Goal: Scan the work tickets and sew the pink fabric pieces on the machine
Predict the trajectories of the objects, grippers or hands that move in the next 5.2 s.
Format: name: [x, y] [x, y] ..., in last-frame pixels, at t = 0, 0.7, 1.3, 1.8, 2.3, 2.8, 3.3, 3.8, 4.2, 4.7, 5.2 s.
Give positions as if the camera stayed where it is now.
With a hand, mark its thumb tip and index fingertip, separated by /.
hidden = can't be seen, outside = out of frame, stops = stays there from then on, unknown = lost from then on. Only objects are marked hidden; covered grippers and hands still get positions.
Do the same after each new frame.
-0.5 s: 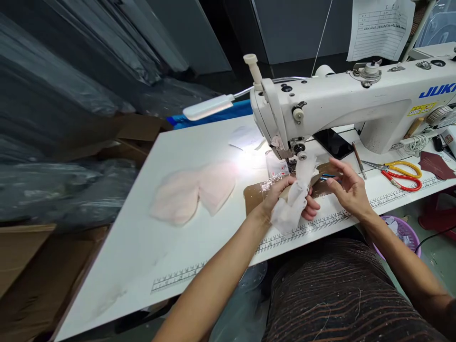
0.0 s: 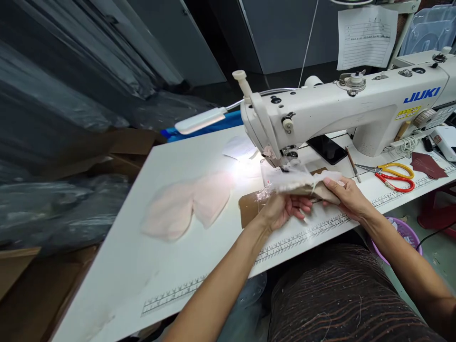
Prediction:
bundle of white lace and beige fabric pieces: [305, 185] [326, 192] [330, 203] [333, 202] [346, 283] [319, 207] [330, 205] [310, 215] [311, 210] [314, 210] [310, 209]
white elastic loop: hidden [323, 191] [321, 204] [313, 216] [290, 213] [269, 211] [250, 208] stops
sheer pale pink mesh piece: hidden hidden hidden hidden hidden hidden [317, 180] [345, 180] [355, 183] stops
left hand: [303, 181]/[306, 196] [312, 197]/[318, 193] [315, 204]/[324, 202] [310, 219]/[310, 231] [245, 210]/[249, 218] [274, 208]/[276, 191] [323, 209]/[325, 192] [300, 216]/[305, 223] [300, 213]/[306, 217] [301, 198]/[306, 194] [281, 170]/[280, 180]
right hand: [322, 180]/[316, 181] [331, 193]/[321, 199] [328, 203]/[318, 203] [343, 209]/[325, 215] outside/[361, 307] [324, 203]/[315, 193] [336, 193]/[331, 183] [351, 172]/[354, 179] [365, 175]/[367, 179] [329, 200]/[325, 183] [312, 211]/[304, 191]

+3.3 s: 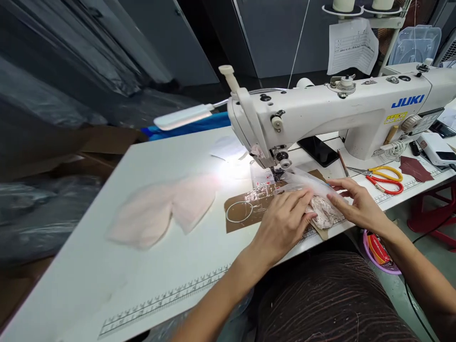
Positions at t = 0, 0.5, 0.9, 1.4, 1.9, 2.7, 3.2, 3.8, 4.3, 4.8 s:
bundle of white lace and beige fabric pieces: [321, 207] [301, 218] [301, 212] [305, 213] [301, 212] [287, 215] [288, 221] [298, 218] [262, 249] outside
sheer pale pink mesh piece: [308, 181] [336, 182] [347, 185] [345, 184] [345, 184] [345, 184] [345, 184] [320, 176] [284, 229] [179, 329]
sheer pale pink mesh piece: hidden hidden hidden hidden [279, 184] [243, 208] [243, 208] [243, 208] [243, 208] [251, 208]
left hand: [314, 211]/[315, 193] [289, 219]/[294, 226] [290, 215]/[296, 219] [292, 200]/[296, 196] [269, 170]/[269, 180] [298, 216]/[295, 204] [289, 194]/[290, 197] [307, 199]/[300, 194] [273, 218]/[288, 219] [136, 282]/[136, 300]
right hand: [327, 195]/[322, 185] [343, 173]/[345, 181] [357, 176]/[359, 181] [320, 202]/[316, 184] [303, 214]/[295, 193] [293, 224]/[288, 193] [344, 198]/[335, 181] [343, 190]/[331, 177] [310, 251]/[287, 241] [260, 221]/[246, 221]

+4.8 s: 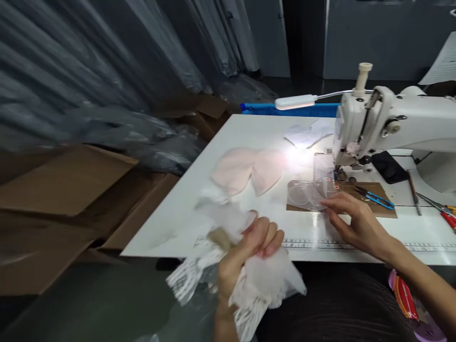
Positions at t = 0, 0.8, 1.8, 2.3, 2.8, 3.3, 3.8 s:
bundle of white lace and beige fabric pieces: [232, 266] [269, 228] [260, 236] [273, 233] [241, 248] [237, 244] [273, 225]
sheer pale pink mesh piece: [312, 195] [294, 206] [301, 202] hidden hidden hidden hidden
right hand: [329, 211]/[316, 206] [275, 228]/[272, 196] [309, 197]/[298, 186] [266, 232]/[259, 212] [267, 240]/[260, 221] [298, 207]/[299, 207] [302, 208]/[298, 207]

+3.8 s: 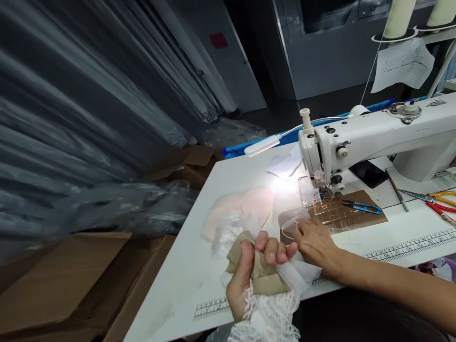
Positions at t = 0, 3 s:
bundle of white lace and beige fabric pieces: [258, 280] [391, 274]
white elastic loop: [291, 228] [406, 302]
left hand: [251, 243]/[250, 254] [435, 329]/[424, 298]
right hand: [297, 239]/[293, 239] [418, 308]/[368, 313]

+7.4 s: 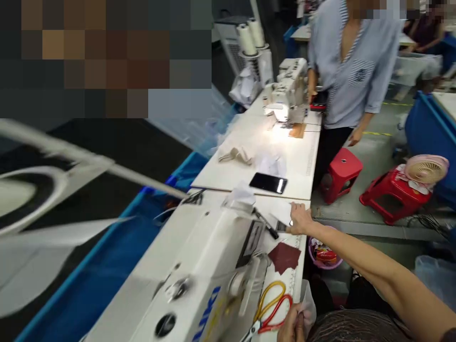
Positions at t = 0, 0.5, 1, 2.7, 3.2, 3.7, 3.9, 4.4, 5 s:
white handheld ticket scanner: [284, 217] outside outside hidden hidden hidden hidden hidden hidden
right hand: [286, 232]/[290, 207] outside outside unknown

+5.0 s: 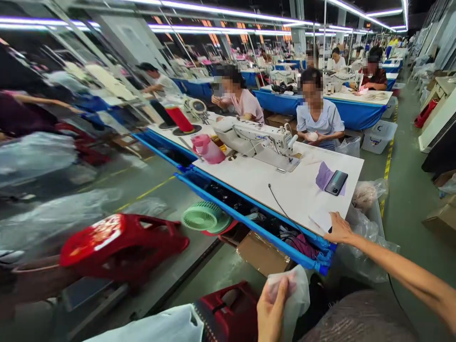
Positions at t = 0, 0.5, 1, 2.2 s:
sheer pale pink mesh piece: [291, 294] [297, 204] [320, 203] [305, 185]
white handheld ticket scanner: [324, 221] [321, 210] [331, 186] [331, 186]
left hand: [287, 276]/[289, 275] [297, 196]/[290, 195] [322, 191]/[313, 191] [289, 172]/[256, 176]
right hand: [326, 235]/[327, 217] [325, 227]/[322, 210] [320, 188]/[311, 200] [320, 170]/[318, 176]

